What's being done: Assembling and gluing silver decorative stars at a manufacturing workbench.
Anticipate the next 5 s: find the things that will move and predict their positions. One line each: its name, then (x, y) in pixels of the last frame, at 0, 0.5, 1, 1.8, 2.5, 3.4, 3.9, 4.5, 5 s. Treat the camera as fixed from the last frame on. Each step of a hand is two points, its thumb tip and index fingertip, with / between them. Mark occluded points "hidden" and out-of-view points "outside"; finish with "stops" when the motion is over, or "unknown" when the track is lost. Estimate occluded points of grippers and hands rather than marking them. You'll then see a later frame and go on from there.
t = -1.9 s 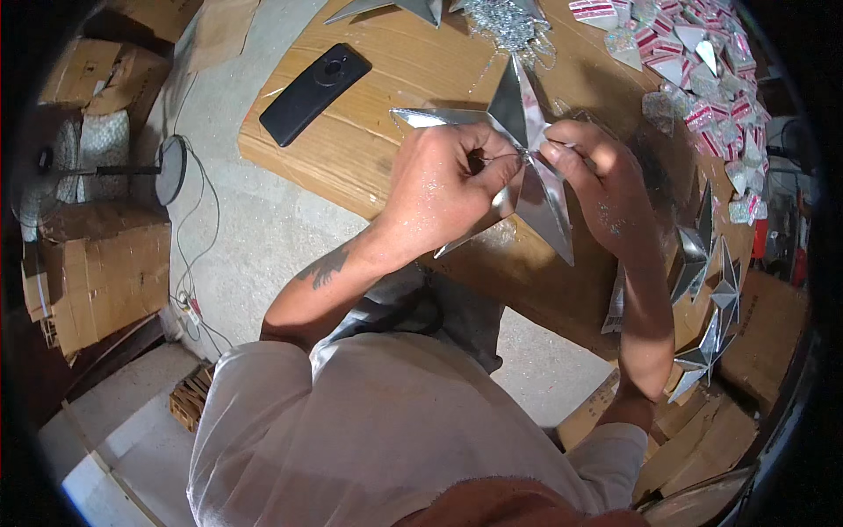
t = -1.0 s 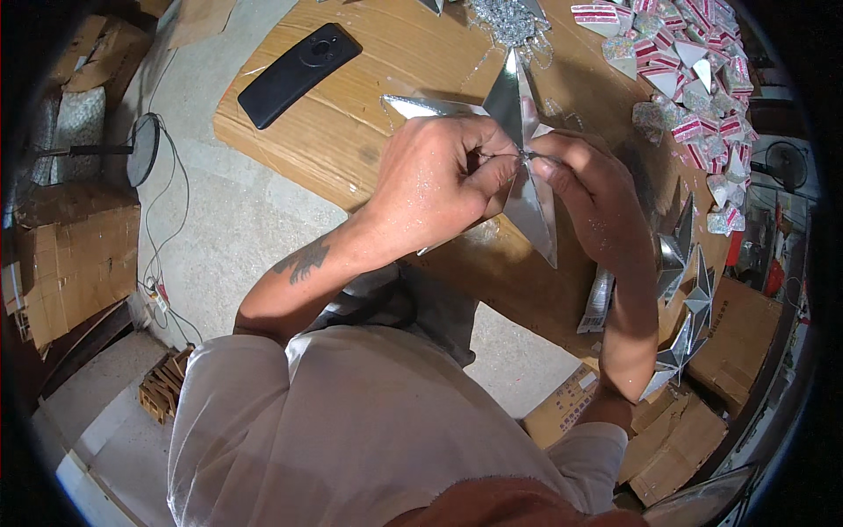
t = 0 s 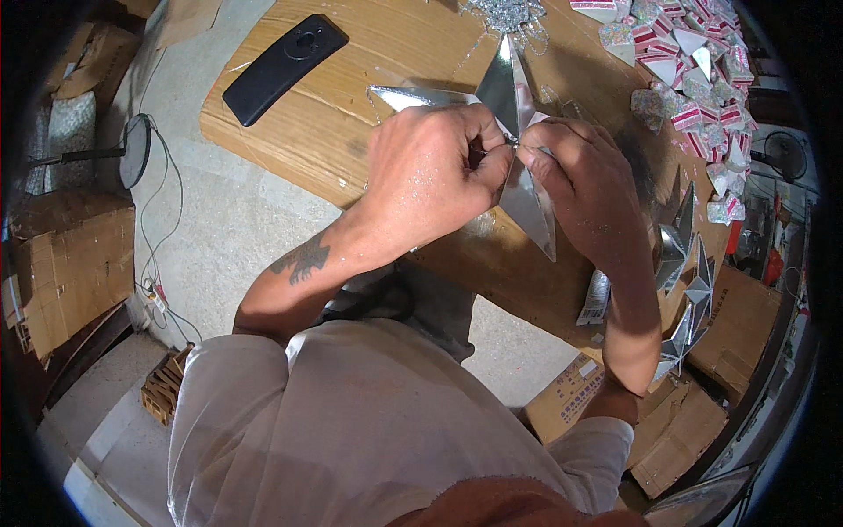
silver bead chain: (507, 144) (506, 140) (506, 140) (503, 140) (505, 141) (499, 149) (480, 165) (480, 180) (481, 188)
left hand: (493, 157)/(483, 155) (490, 150)/(482, 150) (493, 154)/(481, 154) (490, 149)/(482, 146) (487, 149)/(479, 147) (488, 164)/(474, 156) (455, 182)/(448, 182) (436, 217)/(425, 222) (432, 249)/(427, 252)

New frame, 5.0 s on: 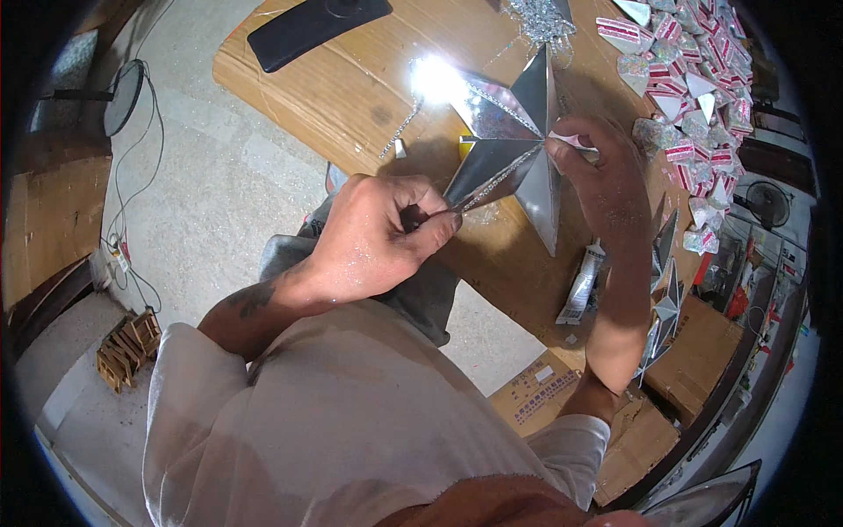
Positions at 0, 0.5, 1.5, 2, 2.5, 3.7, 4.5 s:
large silver five-pointed star: (544, 140) (542, 139) (546, 148) (549, 158) (545, 143) (538, 139) (534, 139)
silver bead chain: (499, 177) (497, 174) (494, 185) (493, 178) (482, 174) (469, 159) (480, 158)
left hand: (445, 226)/(438, 229) (445, 215)/(432, 219) (455, 232)/(440, 220) (437, 209)/(438, 193) (437, 204)/(435, 180) (422, 185)/(409, 175) (416, 178)/(404, 176)
right hand: (555, 145)/(557, 130) (551, 151)/(560, 137) (583, 231)/(562, 217) (550, 258)/(543, 238) (590, 216)/(606, 212) (544, 148)/(555, 127) (542, 141)/(554, 123)

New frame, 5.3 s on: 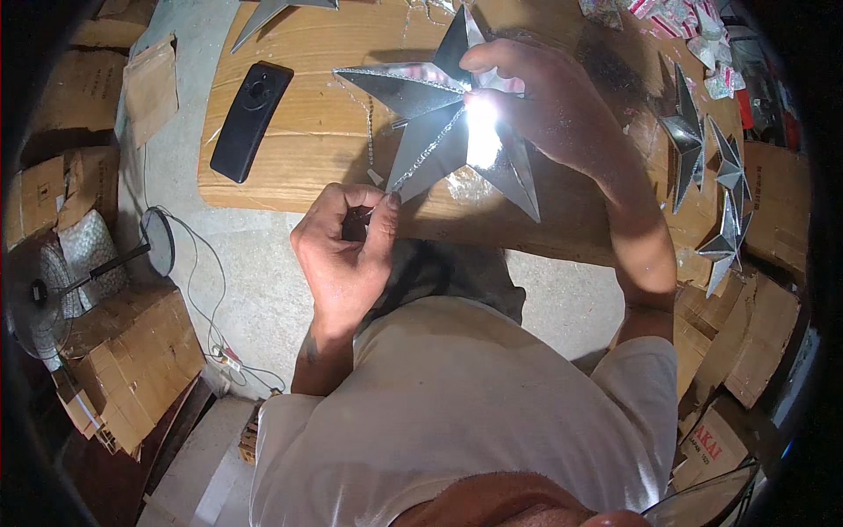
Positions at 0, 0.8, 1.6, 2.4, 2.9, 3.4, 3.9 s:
right hand: (477, 96)/(470, 64) (477, 98)/(467, 67) (483, 93)/(477, 66) (494, 94)/(483, 64) (495, 93)/(484, 62) (490, 89)/(484, 63) (481, 97)/(471, 67)

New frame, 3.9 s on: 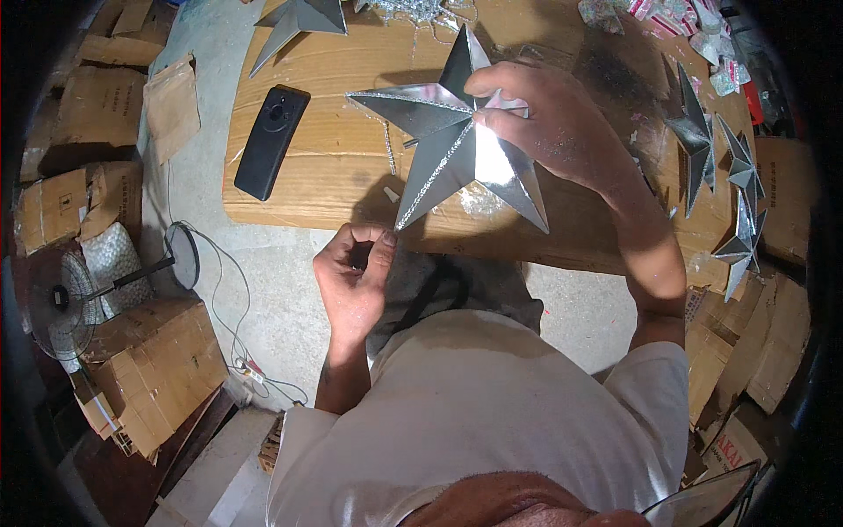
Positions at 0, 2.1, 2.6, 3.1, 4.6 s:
silver bead chain: (436, 171) hidden (460, 127) (458, 144) (439, 173)

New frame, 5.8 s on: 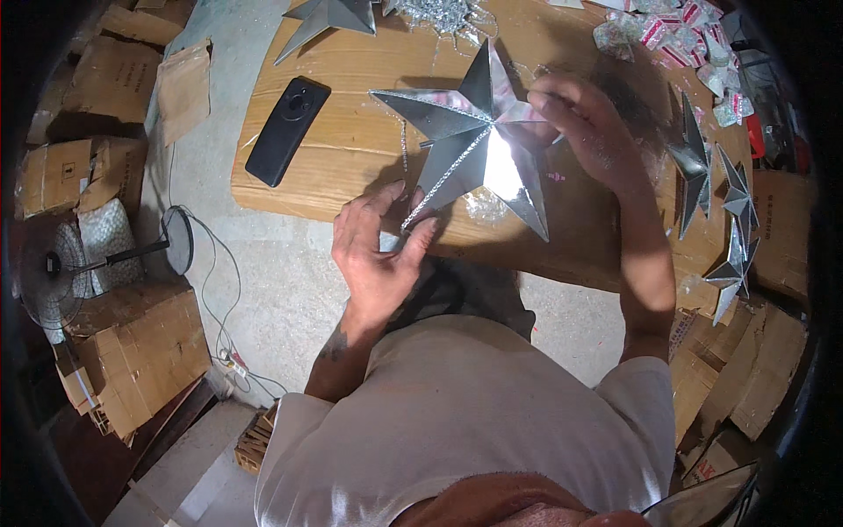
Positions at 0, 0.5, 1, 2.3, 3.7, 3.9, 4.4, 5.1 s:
silver bead chain: (448, 173) (431, 147) (440, 119) (447, 120) (418, 115) stops
silver bead chain: (526, 71) (526, 71) (526, 71) (526, 71) (526, 71) (526, 71) (533, 69) (398, 472)
left hand: (431, 223)/(399, 187) (398, 182)/(374, 148) (423, 162)/(417, 118) (459, 198)/(439, 142) (387, 192)/(367, 148) (349, 203)/(342, 167) (325, 205)/(322, 163) (540, 220)/(550, 205)
right hand: (539, 100)/(530, 95) (561, 132)/(555, 134) (554, 181)/(551, 164) (509, 166)/(513, 127) (590, 74)/(583, 58) (555, 67)/(551, 53) (552, 54)/(555, 49) (606, 211)/(519, 180)

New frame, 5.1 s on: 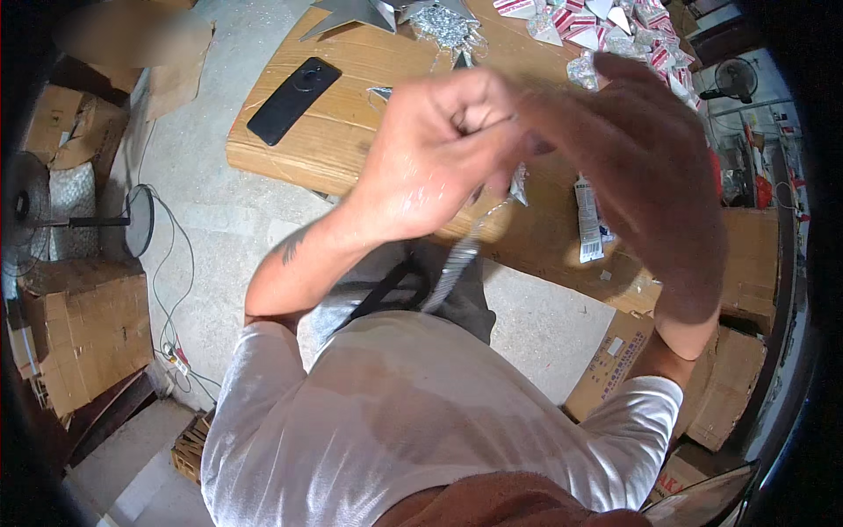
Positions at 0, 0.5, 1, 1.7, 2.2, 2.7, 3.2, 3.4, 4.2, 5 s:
large silver five-pointed star: (461, 112) (461, 112) (461, 112) (461, 112) (461, 112) (461, 112) (461, 112) (461, 112) (483, 115) (482, 112)
silver bead chain: (472, 237) (414, 275) (410, 256) (400, 272) (398, 279) (394, 284) (469, 177) (448, 149) (438, 183) (439, 176)
left hand: (535, 139)/(540, 135) (462, 211)/(452, 205) (446, 206)/(445, 207) (453, 248)/(450, 253) (453, 246)/(457, 246) (447, 250)/(459, 248) (484, 184)/(476, 163) (479, 144)/(472, 145) (467, 119)/(460, 128) (469, 114)/(467, 128)
right hand: (578, 137)/(526, 101) (474, 193)/(436, 157) (484, 197)/(464, 165) (468, 227)/(444, 213) (472, 233)/(456, 220) (477, 227)/(454, 225) (507, 174)/(496, 159) (510, 143)/(502, 128) (505, 109)/(495, 99) (503, 116)/(490, 102)

